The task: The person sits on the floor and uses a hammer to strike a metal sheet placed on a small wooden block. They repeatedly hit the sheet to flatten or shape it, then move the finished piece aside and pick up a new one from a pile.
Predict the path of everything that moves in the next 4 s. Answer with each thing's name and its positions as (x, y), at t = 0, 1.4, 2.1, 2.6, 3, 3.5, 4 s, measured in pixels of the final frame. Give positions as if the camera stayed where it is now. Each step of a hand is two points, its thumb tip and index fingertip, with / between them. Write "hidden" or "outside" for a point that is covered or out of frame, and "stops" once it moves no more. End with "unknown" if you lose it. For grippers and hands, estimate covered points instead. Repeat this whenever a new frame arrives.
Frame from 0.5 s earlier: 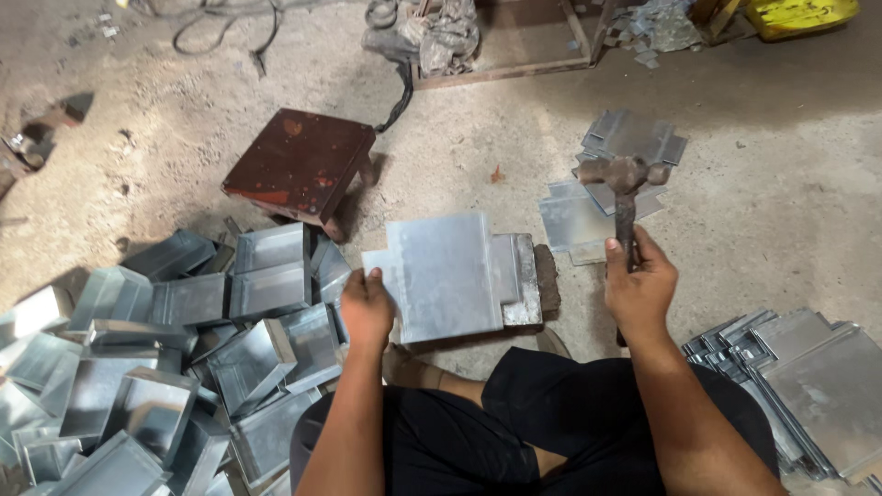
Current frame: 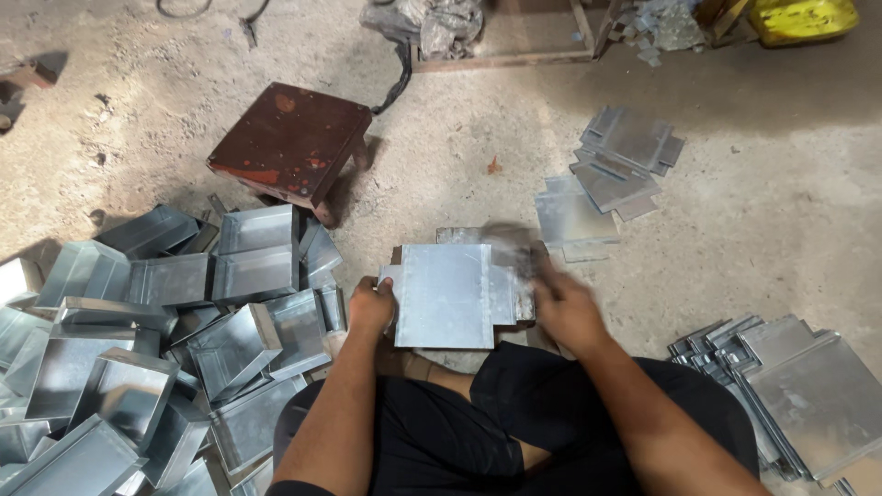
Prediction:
ball-peen hammer: (535, 269) (571, 254) (557, 256) (565, 244) (614, 245) (550, 235) (541, 261)
flat notched metal sheet: (445, 295) (471, 254) (461, 288) (443, 266) (437, 264) stops
left hand: (388, 279)/(379, 284) (419, 305)/(406, 322) (429, 307)/(421, 323) (400, 280)/(402, 285) (412, 288)/(405, 295) stops
right hand: (541, 273)/(548, 246) (558, 263)/(558, 260) (544, 269)/(549, 258) (555, 261)/(562, 246) (582, 249)/(592, 234) (531, 265)/(538, 243) (532, 280)/(533, 258)

